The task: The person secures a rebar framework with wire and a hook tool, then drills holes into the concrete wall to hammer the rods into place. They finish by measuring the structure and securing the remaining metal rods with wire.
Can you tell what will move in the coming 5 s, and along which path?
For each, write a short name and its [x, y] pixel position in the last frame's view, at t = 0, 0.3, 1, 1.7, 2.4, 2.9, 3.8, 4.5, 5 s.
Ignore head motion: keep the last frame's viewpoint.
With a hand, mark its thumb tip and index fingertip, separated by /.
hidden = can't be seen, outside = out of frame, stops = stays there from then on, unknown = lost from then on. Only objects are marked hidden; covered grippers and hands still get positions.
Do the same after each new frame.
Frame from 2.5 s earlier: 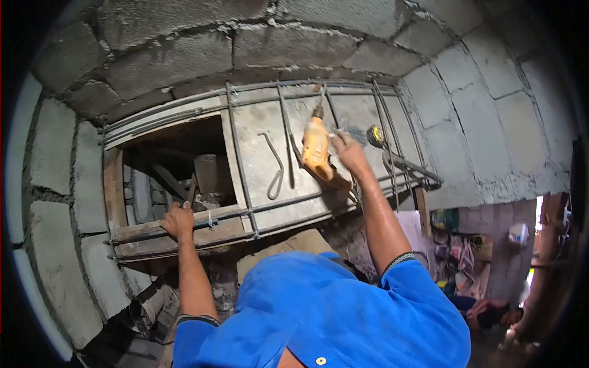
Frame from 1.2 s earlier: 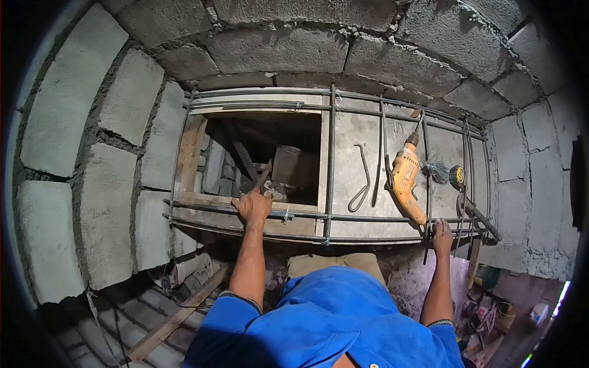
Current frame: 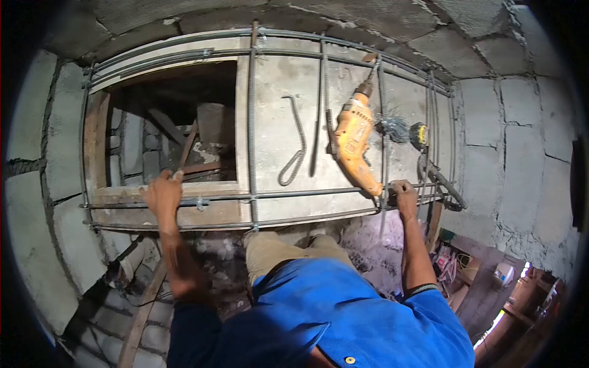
claw hammer: [440, 180] [440, 180] [440, 180] [440, 180] [434, 169] [432, 177] [403, 213] [317, 187] [317, 187]
left hand: [180, 174]/[168, 175] [167, 174]/[155, 172] [336, 192]/[323, 190] [334, 192]/[321, 189] [333, 193]/[315, 184] [409, 218]/[399, 205] [363, 241]/[353, 231] [334, 253]/[326, 243] [367, 242]/[362, 240]
right hand: [395, 185]/[394, 185] [396, 186]/[396, 184] [406, 200]/[404, 191] [452, 196]/[455, 189] [446, 196]/[451, 187] [441, 202]/[442, 200] [415, 241]/[414, 235] [397, 204]/[396, 188] [451, 168]/[454, 164]

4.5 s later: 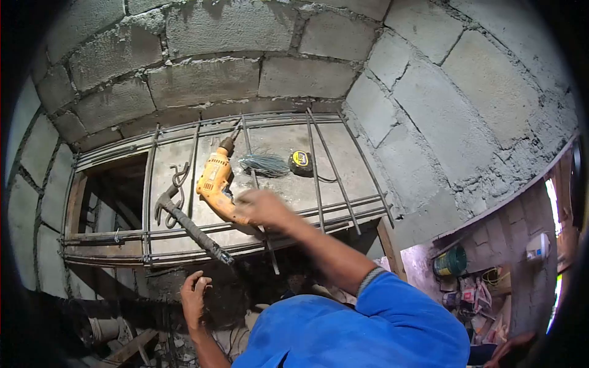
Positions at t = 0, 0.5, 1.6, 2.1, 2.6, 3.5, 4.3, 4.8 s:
orange electric drill: [214, 178] [214, 178] [214, 178] [213, 174] [209, 185] [370, 144] [375, 175] [387, 171]
short rebar rod: [367, 167] [370, 159] [373, 165] [373, 165] [373, 165] [373, 165] [380, 148] [351, 126]
short rebar rod: [334, 169] [334, 169] [330, 157] [325, 168] [314, 174] [231, 179] stops
short rebar rod: [316, 177] [316, 177] [316, 177] [317, 178] [300, 157] [225, 179] stops
left hand: [203, 278]/[202, 273] [222, 258]/[222, 260] [219, 191]/[208, 194] [211, 177]/[213, 177] [212, 208]/[211, 199] [368, 200]/[377, 168] [368, 145]/[368, 154] [367, 157]/[365, 161]
right hand: [239, 210]/[241, 199] [369, 180]/[373, 175] [317, 158]/[326, 145] [315, 176]/[326, 159] [315, 175]/[312, 168] [374, 164]/[361, 159] [377, 195]/[371, 187] [389, 189]/[382, 182]

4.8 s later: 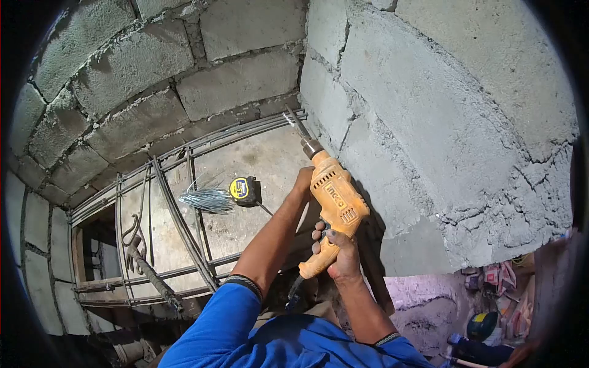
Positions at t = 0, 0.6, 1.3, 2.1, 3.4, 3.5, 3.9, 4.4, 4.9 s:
orange electric drill: [337, 197] [328, 164] [318, 156] [319, 156] [316, 153] [316, 153] stops
short rebar rod: [299, 129] [287, 181] [269, 166] stops
left hand: [326, 167]/[327, 171] [290, 183]/[288, 183] [314, 138]/[299, 146] [318, 143]/[306, 149] [318, 136]/[304, 146] stops
right hand: [331, 233]/[328, 217] [322, 181]/[319, 174] [310, 165]/[306, 162] [309, 165]/[306, 165] [303, 166]/[301, 162] [303, 166]/[300, 162] [303, 163]/[301, 160] [302, 162]/[300, 159] [299, 160]/[298, 157]

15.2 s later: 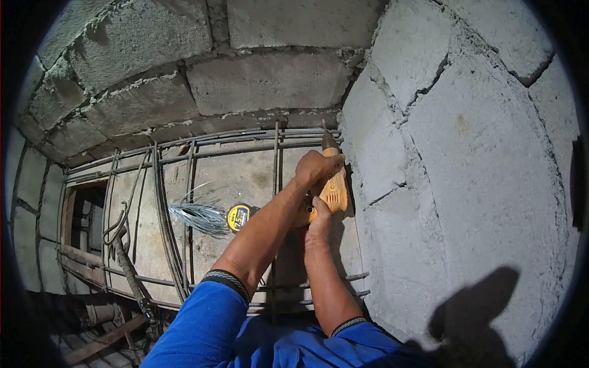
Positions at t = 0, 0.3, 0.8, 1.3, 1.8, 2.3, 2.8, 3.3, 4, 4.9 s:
left hand: [342, 159]/[323, 169] [343, 159]/[324, 172] [343, 158]/[325, 171] [343, 157]/[326, 169] [344, 163]/[327, 167] [341, 158]/[326, 167] [341, 156]/[325, 167] [341, 155]/[325, 167] [340, 154]/[325, 165] [346, 160]/[336, 174]
right hand: [316, 198]/[314, 191] [318, 197]/[316, 191] [317, 199]/[320, 191] [316, 198]/[316, 190] [316, 197]/[317, 189] [314, 196]/[315, 188] [313, 195]/[314, 187] [313, 194]/[314, 187] [313, 193]/[313, 188] [323, 202]/[329, 194]

